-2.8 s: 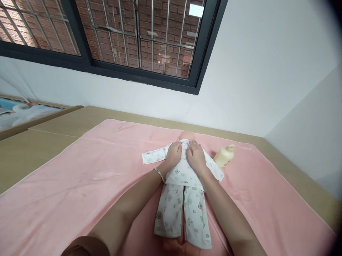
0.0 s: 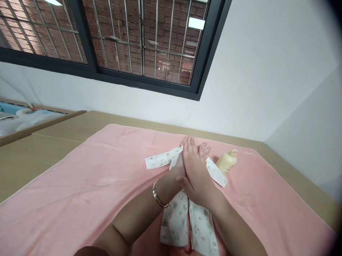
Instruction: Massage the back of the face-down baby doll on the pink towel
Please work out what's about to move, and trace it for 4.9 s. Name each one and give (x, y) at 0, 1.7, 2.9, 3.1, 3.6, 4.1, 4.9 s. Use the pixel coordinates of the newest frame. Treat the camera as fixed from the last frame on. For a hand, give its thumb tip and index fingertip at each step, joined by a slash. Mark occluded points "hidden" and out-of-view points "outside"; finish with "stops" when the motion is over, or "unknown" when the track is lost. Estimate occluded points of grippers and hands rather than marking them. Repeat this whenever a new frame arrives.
left hand: (192, 141)/(205, 140) (203, 151)/(209, 144) (181, 145)/(186, 151) (182, 146)/(187, 150) (183, 146)/(187, 150) (183, 147)/(187, 150) (187, 151)/(187, 148)
right hand: (173, 178)/(185, 143) (201, 175)/(199, 141) (189, 156)/(186, 152) (190, 153)/(190, 148) (191, 153)/(192, 148) (190, 153)/(191, 148) (193, 152)/(194, 151)

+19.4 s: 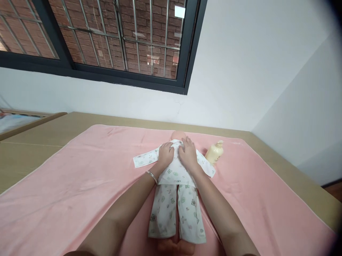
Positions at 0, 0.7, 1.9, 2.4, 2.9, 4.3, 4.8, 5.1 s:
left hand: (172, 147)/(174, 144) (194, 160)/(190, 150) (176, 131)/(189, 129) (183, 136)/(195, 127) unknown
right hand: (181, 147)/(181, 139) (224, 140)/(221, 133) (170, 153)/(175, 134) (186, 156)/(188, 131) (187, 161)/(189, 133) (181, 148)/(182, 146) (181, 149)/(182, 148) (181, 148)/(181, 144)

